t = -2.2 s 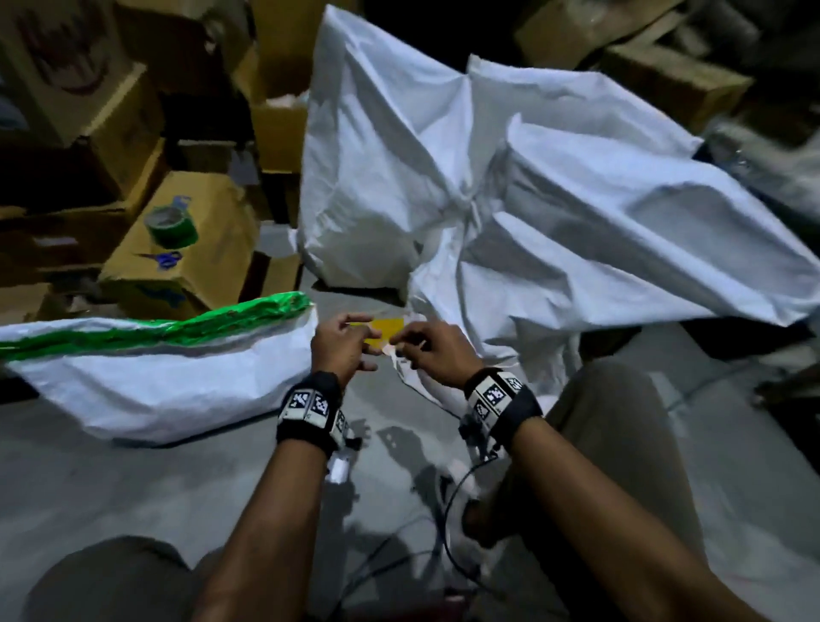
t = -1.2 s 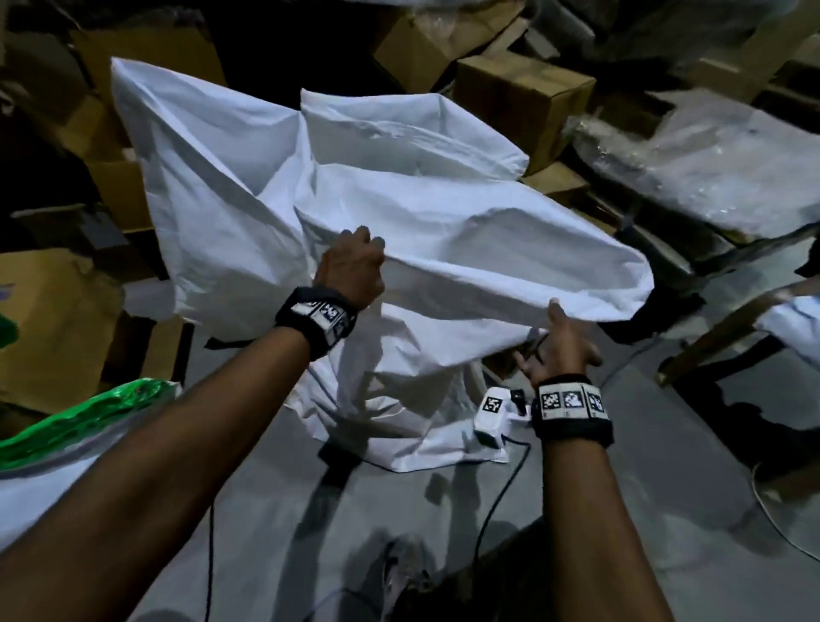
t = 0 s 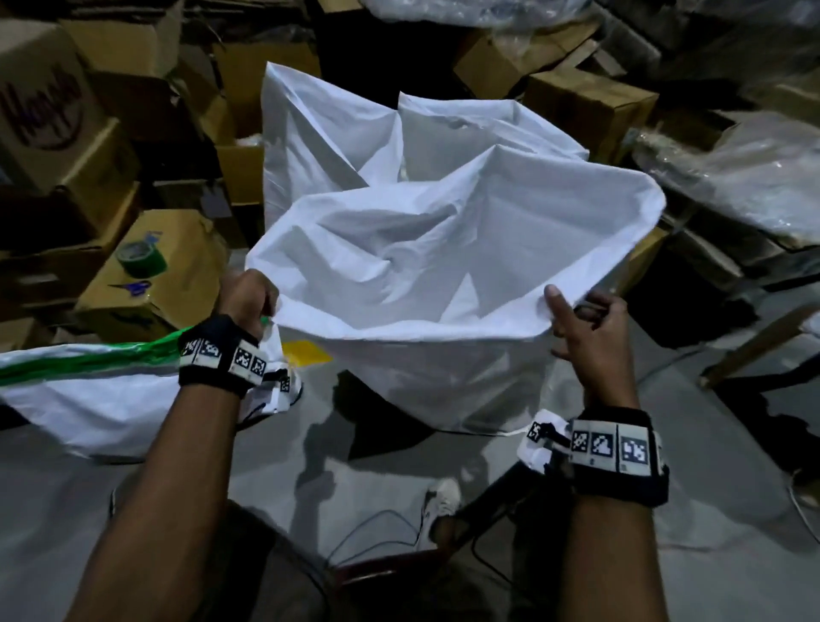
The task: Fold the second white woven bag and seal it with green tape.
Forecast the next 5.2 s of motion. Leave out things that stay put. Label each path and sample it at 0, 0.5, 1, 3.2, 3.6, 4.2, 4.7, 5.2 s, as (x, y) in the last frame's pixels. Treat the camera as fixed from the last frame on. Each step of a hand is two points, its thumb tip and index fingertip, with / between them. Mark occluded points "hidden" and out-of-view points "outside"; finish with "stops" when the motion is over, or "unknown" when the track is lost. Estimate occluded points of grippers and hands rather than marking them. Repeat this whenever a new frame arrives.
white woven bag: (448, 301) (403, 295) (313, 292) (327, 513) (286, 452) (236, 379) (264, 335) (265, 324)
left hand: (272, 301)/(267, 301) (230, 254)/(232, 258) (51, 199)/(53, 209) outside unknown
right hand: (557, 286)/(577, 292) (528, 195)/(532, 187) (405, 89)/(410, 77) (459, 349)/(454, 343) unknown

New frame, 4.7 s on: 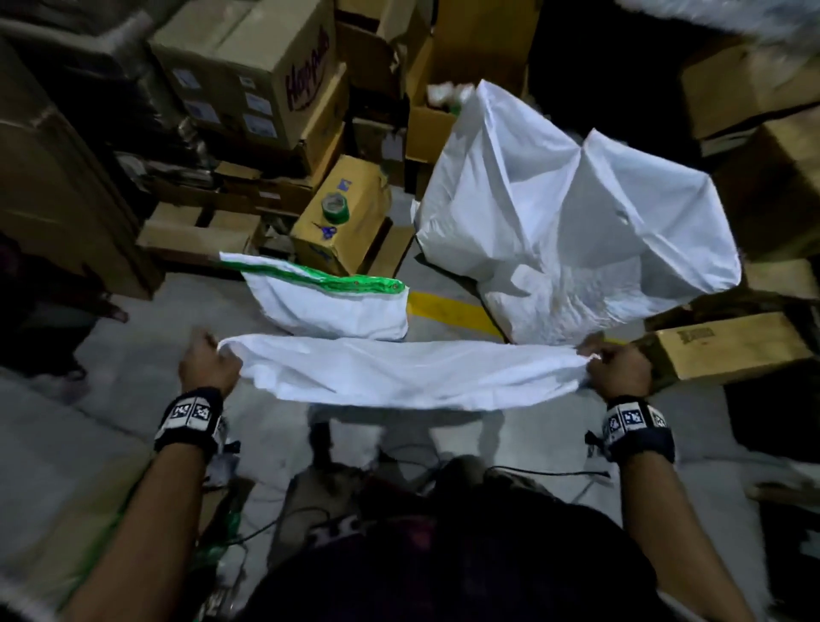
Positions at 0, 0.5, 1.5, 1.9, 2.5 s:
white woven bag: (410, 378) (414, 369) (457, 281) (451, 262) (481, 275)
left hand: (228, 356)/(218, 352) (214, 350)/(213, 358) (293, 246)/(284, 248) (271, 229)/(271, 250) (293, 261)/(290, 262)
right hand: (594, 368)/(583, 361) (596, 344)/(601, 339) (625, 254)/(617, 242) (612, 217)/(616, 218) (649, 221)/(655, 231)

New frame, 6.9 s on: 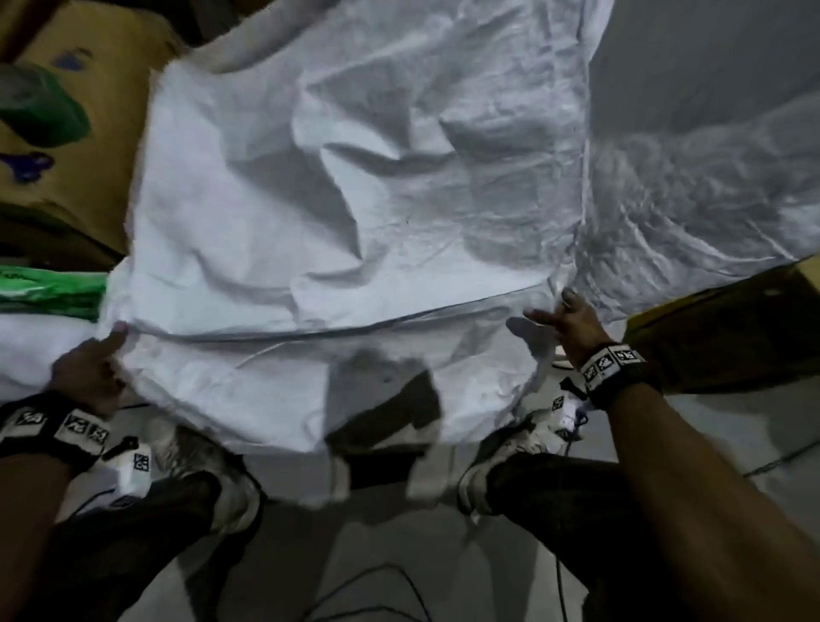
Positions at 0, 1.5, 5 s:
white woven bag: (352, 257) (354, 292) outside
left hand: (108, 323)/(112, 331) (94, 361)/(113, 382) unknown
right hand: (519, 313)/(540, 303) (588, 262)/(593, 289) outside

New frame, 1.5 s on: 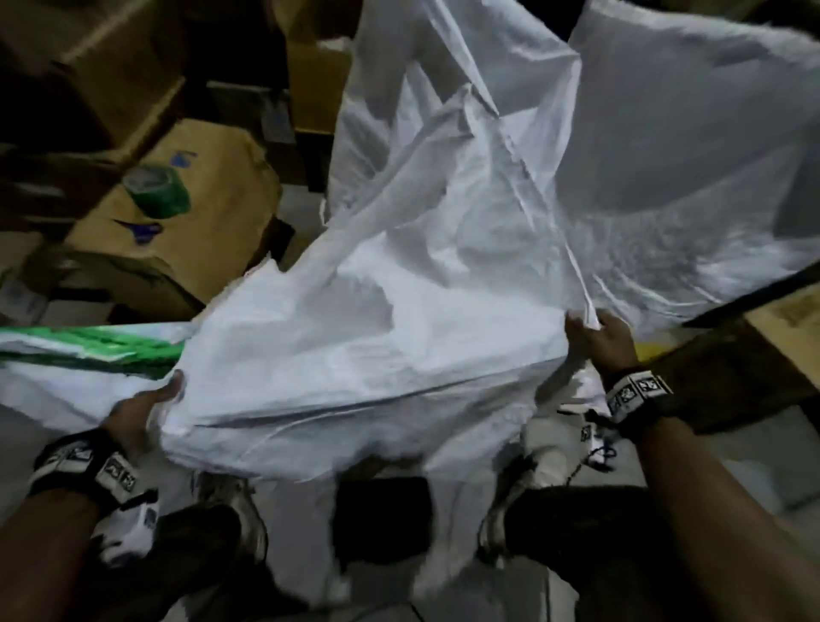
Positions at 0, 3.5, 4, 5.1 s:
white woven bag: (384, 327) outside outside outside
left hand: (180, 376)/(185, 397) outside outside outside
right hand: (565, 306)/(573, 329) outside outside outside

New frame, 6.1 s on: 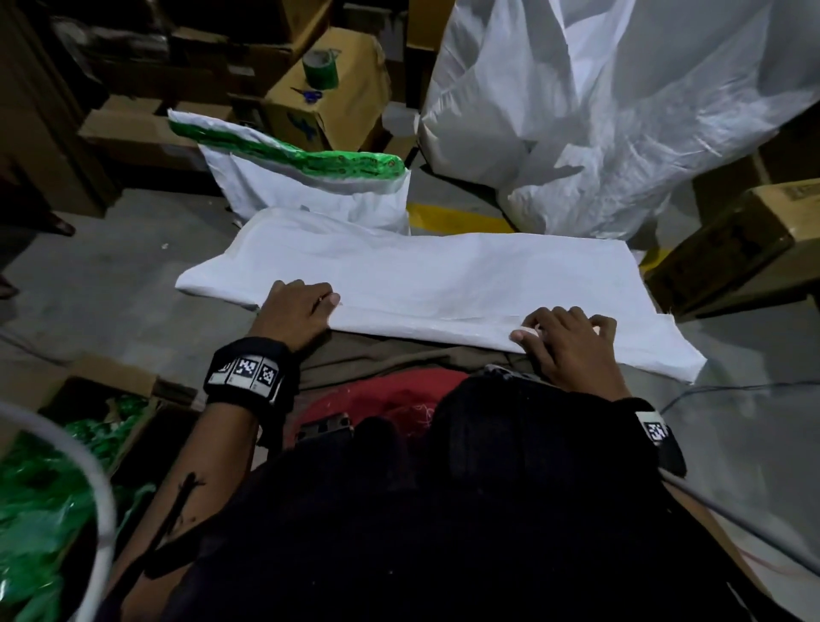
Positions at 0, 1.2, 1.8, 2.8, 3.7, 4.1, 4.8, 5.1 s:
white woven bag: (436, 285) (434, 278) (427, 279) (424, 270) (443, 272) (439, 268) (430, 265) (431, 264)
left hand: (336, 297)/(324, 316) (270, 283)/(258, 295) (251, 328)/(263, 289) (161, 286)/(185, 266) (271, 291)/(285, 281) (282, 259)/(289, 260) (245, 229)/(226, 248) (370, 309)/(378, 257)
right hand: (519, 331)/(530, 333) (572, 311)/(596, 331) (598, 358)/(580, 325) (661, 370)/(638, 316) (670, 350)/(652, 324) (653, 318)/(637, 306) (628, 301)/(620, 314) (628, 300)/(619, 309)

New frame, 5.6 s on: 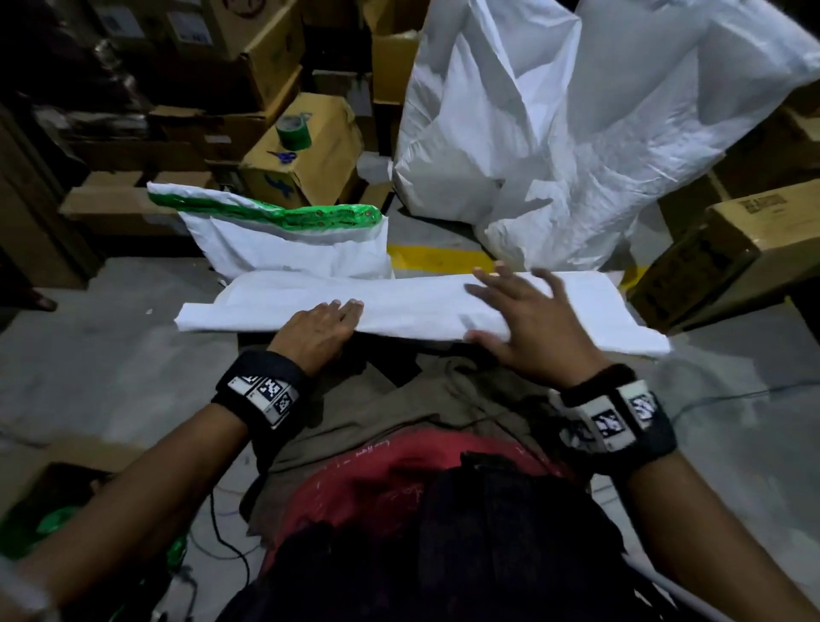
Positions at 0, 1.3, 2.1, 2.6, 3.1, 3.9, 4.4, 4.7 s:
white woven bag: (416, 305) (421, 303) (413, 303) (411, 308) (420, 300) (436, 299) (430, 316) (428, 309)
left hand: (327, 338)/(345, 310) (336, 298)/(328, 307) (272, 283)/(247, 317) (277, 309)/(272, 292) (350, 352)/(344, 315) (346, 313)/(341, 318) (351, 331)/(329, 333) (317, 340)/(318, 310)
right hand: (471, 330)/(469, 286) (537, 277)/(543, 297) (572, 296)/(571, 318) (525, 319)/(513, 303) (496, 331)/(485, 312) (563, 292)/(571, 316) (535, 323)/(555, 322) (555, 344)/(548, 327)

